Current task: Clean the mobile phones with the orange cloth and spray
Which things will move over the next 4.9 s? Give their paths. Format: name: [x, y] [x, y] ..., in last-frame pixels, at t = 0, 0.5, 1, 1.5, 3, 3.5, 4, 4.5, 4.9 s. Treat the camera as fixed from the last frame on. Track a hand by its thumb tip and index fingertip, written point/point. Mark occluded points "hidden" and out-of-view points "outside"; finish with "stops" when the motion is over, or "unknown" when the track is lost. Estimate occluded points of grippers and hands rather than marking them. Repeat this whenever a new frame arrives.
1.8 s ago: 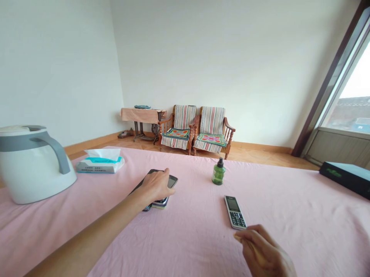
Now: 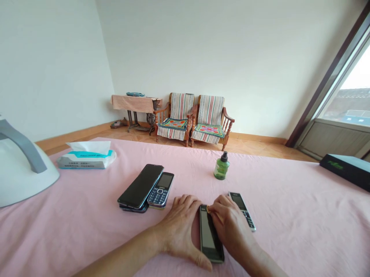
right hand: [212, 210]/[205, 216] [211, 211]/[204, 215] [216, 213]/[207, 214] [216, 212]/[206, 213] [212, 211]/[202, 212] [210, 211]/[201, 212] [213, 212]/[203, 213] [211, 212]/[202, 214] [210, 211]/[199, 212]

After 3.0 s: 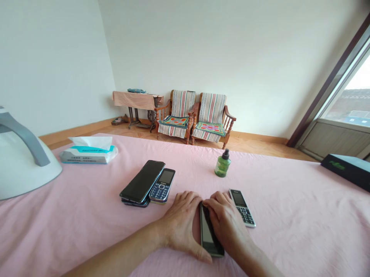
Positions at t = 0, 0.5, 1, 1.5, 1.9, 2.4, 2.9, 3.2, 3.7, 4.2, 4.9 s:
right hand: [213, 207]/[203, 208] [211, 207]/[202, 208] [214, 208]/[204, 208] [212, 208]/[203, 210] [211, 207]/[200, 208] [211, 208]/[200, 209] [211, 207]/[200, 208] [211, 207]/[200, 207] [211, 211]/[200, 212] [214, 216]/[203, 221] [216, 214]/[200, 216]

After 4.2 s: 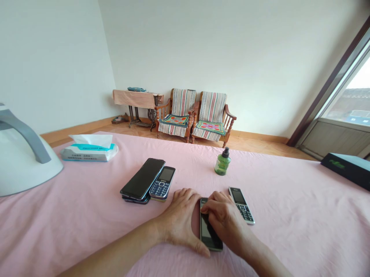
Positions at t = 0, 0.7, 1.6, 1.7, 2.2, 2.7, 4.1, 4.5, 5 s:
small orange cloth: hidden hidden hidden hidden hidden hidden [215, 203] [218, 214] [217, 208]
left hand: [210, 260]/[205, 209] [210, 261]/[206, 207] [212, 261]/[205, 207] [212, 261]/[206, 207] [212, 261]/[205, 207] [213, 261]/[203, 208] [218, 265]/[214, 214] [219, 261]/[213, 220] [218, 261]/[213, 221]
right hand: [213, 213]/[203, 217] [216, 211]/[200, 213] [215, 205]/[203, 204] [214, 205]/[203, 204] [215, 204]/[203, 204] [214, 204]/[203, 204] [223, 205]/[211, 203] [227, 212]/[217, 215] [226, 207]/[216, 210]

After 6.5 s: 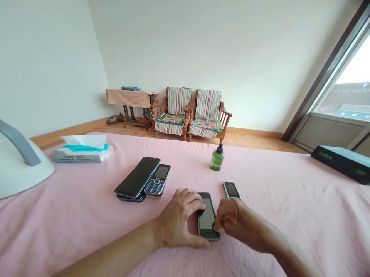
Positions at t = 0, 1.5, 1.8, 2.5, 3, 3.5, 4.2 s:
small orange cloth: [217, 228] [216, 233] [211, 234] [204, 234] [215, 237] [207, 239] [223, 235]
left hand: [213, 256]/[207, 213] [207, 251]/[208, 213] [205, 251]/[207, 214] [204, 249]/[207, 216] [208, 250]/[208, 212] stops
right hand: [230, 228]/[216, 237] [226, 233]/[213, 248] [224, 234]/[210, 247] [212, 231]/[203, 244] [225, 236]/[210, 250] [222, 236]/[207, 250] [236, 233]/[222, 246]

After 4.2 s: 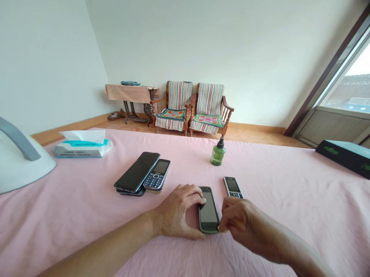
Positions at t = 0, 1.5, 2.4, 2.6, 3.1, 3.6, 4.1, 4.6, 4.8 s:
gray touchscreen phone: [208, 209] [208, 209] [197, 204] [196, 206] [195, 205] [195, 206] [196, 203] [196, 202] [193, 202]
small orange cloth: [222, 229] [227, 202] [209, 191] [204, 186] [197, 187] hidden hidden hidden hidden
left hand: [208, 245]/[207, 207] [206, 247]/[204, 184] [194, 235]/[197, 185] [192, 234]/[196, 186] [194, 232]/[192, 175] [193, 233]/[191, 172] stops
right hand: [235, 227]/[220, 239] [224, 203]/[213, 204] [210, 190]/[201, 192] [205, 185]/[198, 187] [201, 186]/[194, 190] [199, 186]/[191, 189] [200, 186]/[192, 189] [199, 186]/[189, 190] [197, 197]/[186, 199]

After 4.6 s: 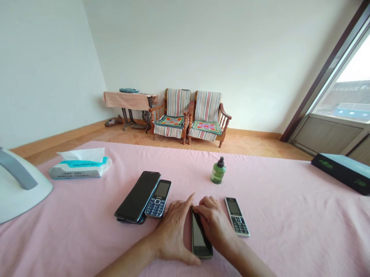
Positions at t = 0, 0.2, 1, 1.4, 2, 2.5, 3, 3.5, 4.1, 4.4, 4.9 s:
gray touchscreen phone: [200, 232] [197, 233] [202, 230] [202, 230] [198, 224] [196, 221] [197, 219] stops
small orange cloth: hidden hidden [220, 251] [213, 233] [218, 214] [204, 211] [201, 218] [203, 213] [196, 223] [196, 220] [211, 205]
left hand: [198, 267]/[194, 195] [198, 269]/[195, 195] [199, 267]/[200, 208] [204, 254]/[209, 239] [195, 232]/[199, 230] [190, 231]/[194, 234] [190, 230]/[193, 235] [191, 230]/[193, 234] [193, 230]/[193, 234] [193, 230]/[193, 234] [191, 231]/[190, 238]
right hand: [203, 214]/[193, 218] [201, 226]/[190, 230] [214, 248]/[207, 252] [207, 227]/[205, 232] [212, 210]/[208, 212] [209, 218]/[199, 211] [209, 221]/[199, 217] [210, 220]/[198, 218] [204, 226]/[192, 227] [205, 226]/[193, 227] [217, 210]/[208, 206]

